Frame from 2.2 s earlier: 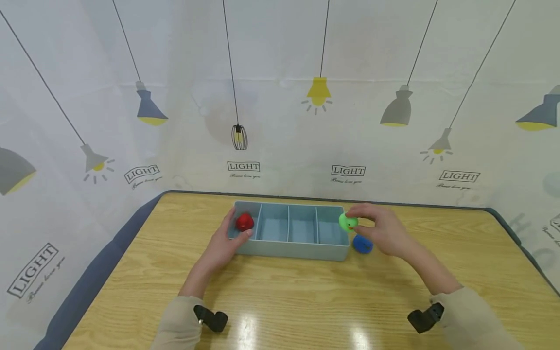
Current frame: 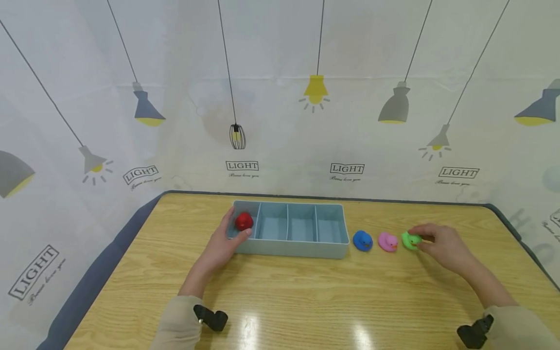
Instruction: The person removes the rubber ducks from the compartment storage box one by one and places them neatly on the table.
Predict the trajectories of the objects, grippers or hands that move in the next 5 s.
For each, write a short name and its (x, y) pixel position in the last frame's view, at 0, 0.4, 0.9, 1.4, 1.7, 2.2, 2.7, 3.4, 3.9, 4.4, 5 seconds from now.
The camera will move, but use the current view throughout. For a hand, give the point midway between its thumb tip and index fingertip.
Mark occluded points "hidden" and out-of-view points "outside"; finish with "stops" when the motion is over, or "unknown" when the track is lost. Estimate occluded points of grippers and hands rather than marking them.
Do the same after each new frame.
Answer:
right hand: (406, 237) (407, 238) (408, 238) (404, 229) (386, 222) (352, 220) (317, 223) (293, 227) (277, 228) (269, 231) (262, 227)

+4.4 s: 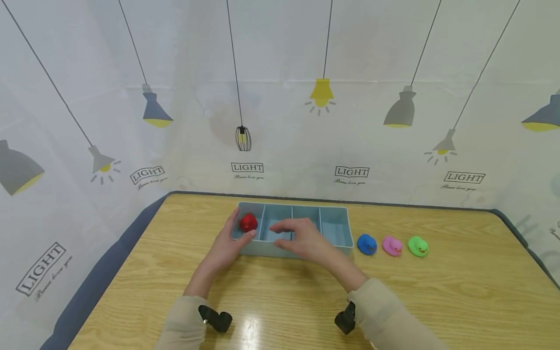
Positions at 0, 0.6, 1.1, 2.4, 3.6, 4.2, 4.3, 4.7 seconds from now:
right hand: (273, 233) (266, 228) (266, 223) (247, 212) (246, 216) (246, 219) stops

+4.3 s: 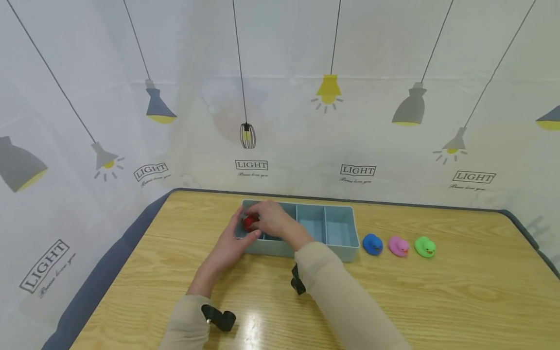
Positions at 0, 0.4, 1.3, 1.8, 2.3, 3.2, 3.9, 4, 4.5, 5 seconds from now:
red rubber duck: (251, 223) (250, 224) (256, 213) (287, 212) (320, 213) (359, 218) (401, 219) (407, 221) (432, 229) (445, 235)
right hand: (249, 218) (250, 221) (258, 209) (287, 209) (320, 211) (359, 218) (398, 218) (405, 219) (428, 226) (439, 232)

